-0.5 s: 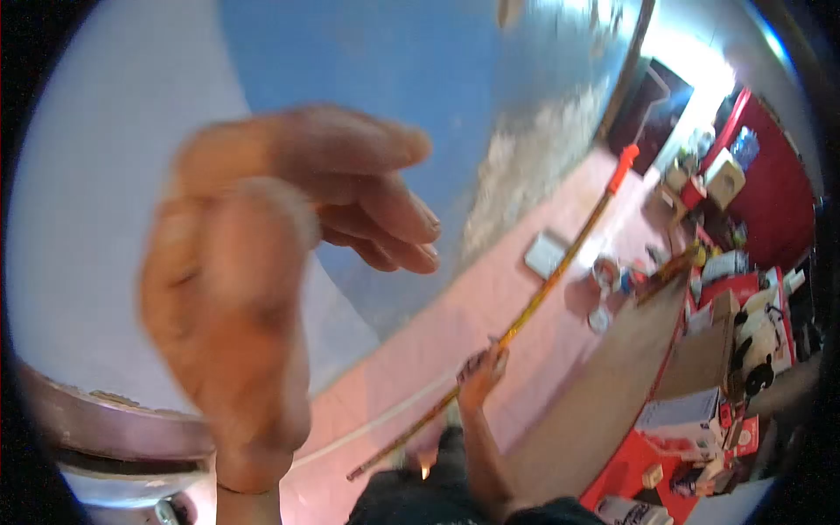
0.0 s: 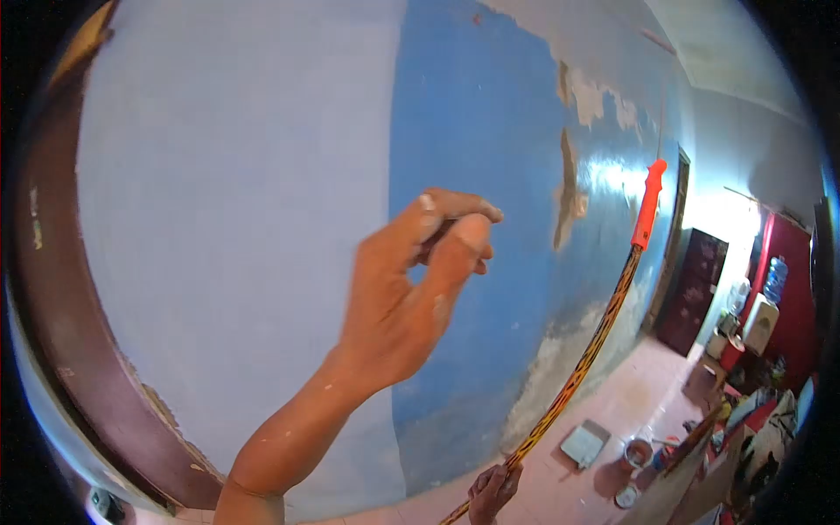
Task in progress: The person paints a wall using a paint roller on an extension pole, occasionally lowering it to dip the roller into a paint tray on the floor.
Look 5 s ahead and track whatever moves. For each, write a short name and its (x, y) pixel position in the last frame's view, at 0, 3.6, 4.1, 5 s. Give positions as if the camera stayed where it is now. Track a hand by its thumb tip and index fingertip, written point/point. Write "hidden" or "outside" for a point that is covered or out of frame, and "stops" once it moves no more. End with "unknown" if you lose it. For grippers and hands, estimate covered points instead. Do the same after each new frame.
paint roller on yellow striped extension pole: (598, 339) hidden (374, 106) (374, 241)

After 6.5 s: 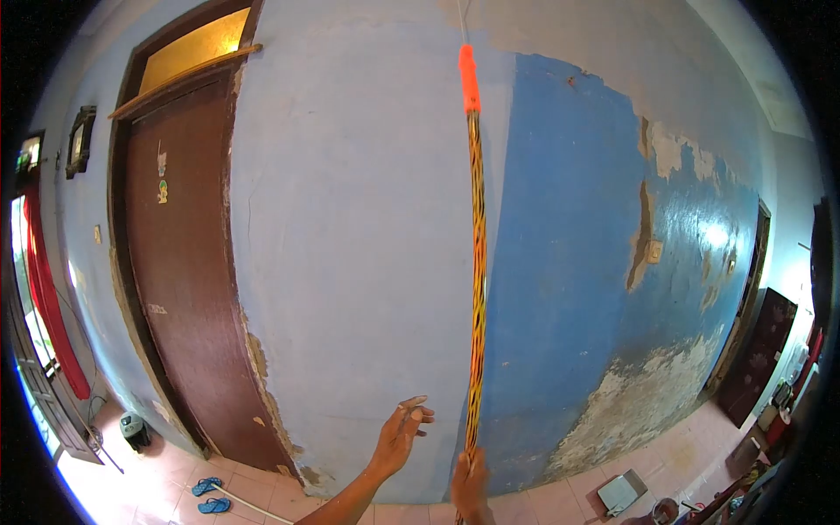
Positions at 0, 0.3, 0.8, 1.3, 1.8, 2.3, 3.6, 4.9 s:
paint roller on yellow striped extension pole: (479, 210) (475, 303) (478, 207) (479, 93) (475, 236) (467, 329) (506, 335) (499, 345)
left hand: (416, 411)/(424, 400) (453, 417)/(457, 407) (453, 414)/(457, 399) (420, 399)/(422, 381) (454, 392)/(457, 378) (468, 426)/(467, 416) (501, 450)/(497, 434) (496, 473)/(489, 461)
right hand: (461, 457)/(467, 453) (457, 512)/(463, 504) (461, 448)/(471, 443) (478, 304)/(480, 311) (462, 465)/(465, 461) (454, 522)/(457, 515) outside outside/(488, 516)

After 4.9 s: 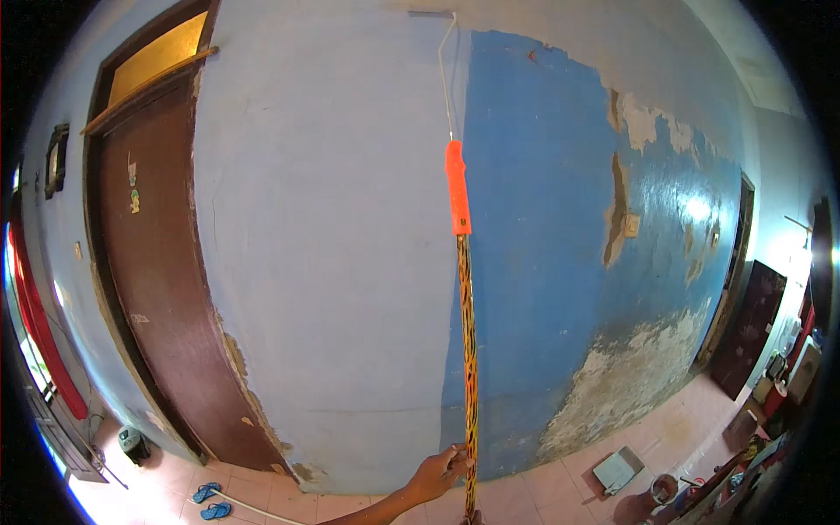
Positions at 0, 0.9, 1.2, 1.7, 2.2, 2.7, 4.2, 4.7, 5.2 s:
paint roller on yellow striped extension pole: (469, 328) (466, 115) (462, 212) (458, 310) (452, 301) (439, 171) outside outside outside
left hand: (472, 462)/(465, 449) (441, 430)/(444, 414) (453, 414)/(455, 398) (465, 441)/(472, 441) (465, 428)/(469, 423) (458, 285)/(465, 289) (285, 379)/(301, 378) (258, 394)/(273, 395) (282, 408)/(299, 411)
right hand: (464, 516)/(474, 504) (475, 343)/(474, 350) (462, 450)/(464, 441) (462, 517)/(467, 510) (456, 522)/(459, 510) (448, 522)/(461, 507) (421, 165)/(435, 117) (425, 20)/outside (428, 129)/(441, 97)

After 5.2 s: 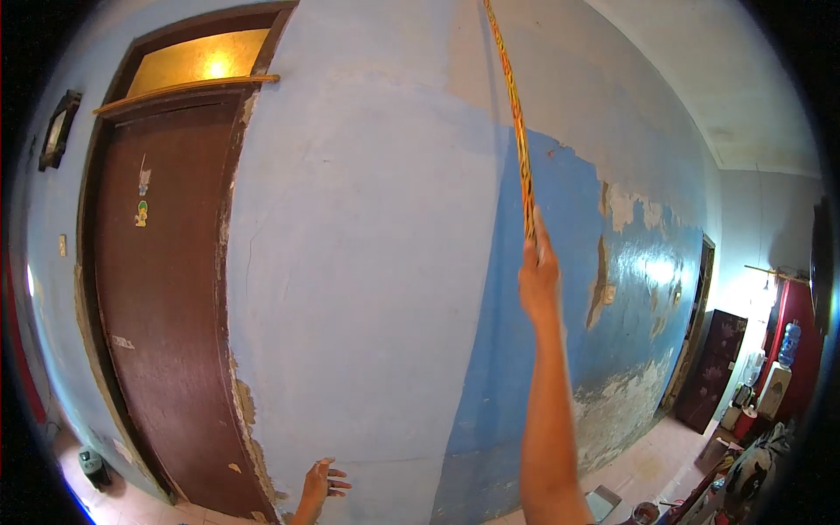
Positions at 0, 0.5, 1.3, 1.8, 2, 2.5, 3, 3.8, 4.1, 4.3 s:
paint roller on yellow striped extension pole: (504, 59) (508, 160) (484, 226) (487, 200) (487, 228) (511, 196) (542, 97) (544, 50) (542, 100) (533, 132)
left hand: (322, 458)/(332, 462) (405, 434)/(410, 436) (496, 436)/(494, 421) (482, 426)/(478, 408) (492, 437)/(490, 421) (506, 434)/(501, 410) (441, 428)/(439, 411) (408, 430)/(407, 415) (433, 421)/(431, 405) (471, 395)/(465, 378)
right hand: (533, 238)/(537, 212) (506, 451)/(518, 425) outside/(473, 513) (463, 508)/(475, 489) outside/(471, 519) (484, 506)/(496, 487) (569, 316)/(576, 288) (581, 158)/(583, 140) (570, 313)/(576, 286) (541, 402)/(551, 376)

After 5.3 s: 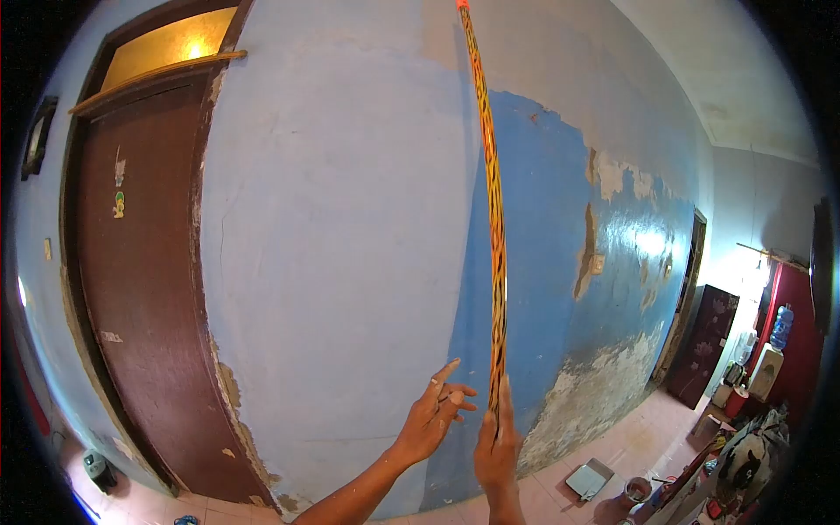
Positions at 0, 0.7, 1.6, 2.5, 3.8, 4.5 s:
paint roller on yellow striped extension pole: (484, 105) (477, 90) (457, 213) (465, 119) (444, 278) (440, 264)
left hand: (460, 390)/(454, 363) (420, 395)/(419, 371) (446, 401)/(446, 384) (436, 388)/(436, 370) (440, 479)/(438, 468) (436, 440)/(440, 446)
right hand: (492, 414)/(508, 383) (493, 395)/(509, 362) (445, 517)/(457, 501) (465, 408)/(481, 379) outside (433, 508)/(439, 500)

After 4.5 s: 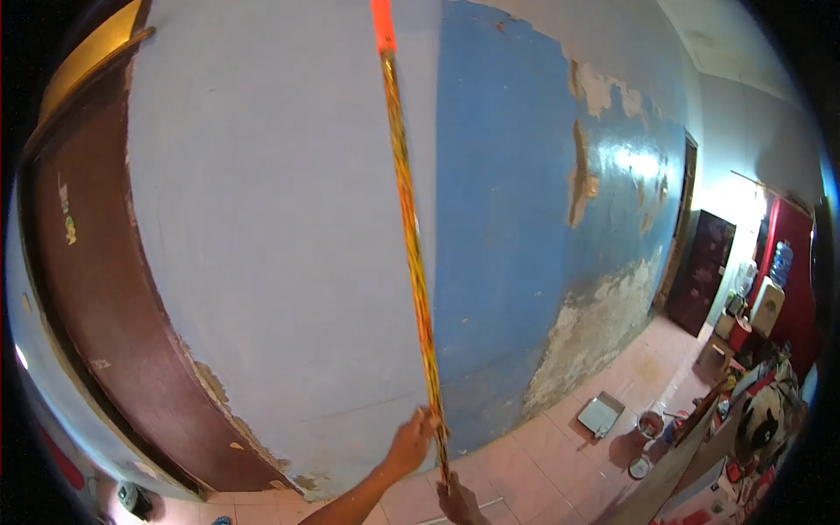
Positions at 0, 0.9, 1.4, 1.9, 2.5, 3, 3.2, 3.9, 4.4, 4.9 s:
paint roller on yellow striped extension pole: (407, 203) (478, 357) (498, 436) (509, 483) (549, 451) (541, 455) (541, 457) (515, 468) (460, 505) (426, 515)
left hand: (429, 417)/(435, 420) (375, 501)/(368, 507) unknown
right hand: (440, 485)/(446, 474) (408, 428)/(403, 410) unknown

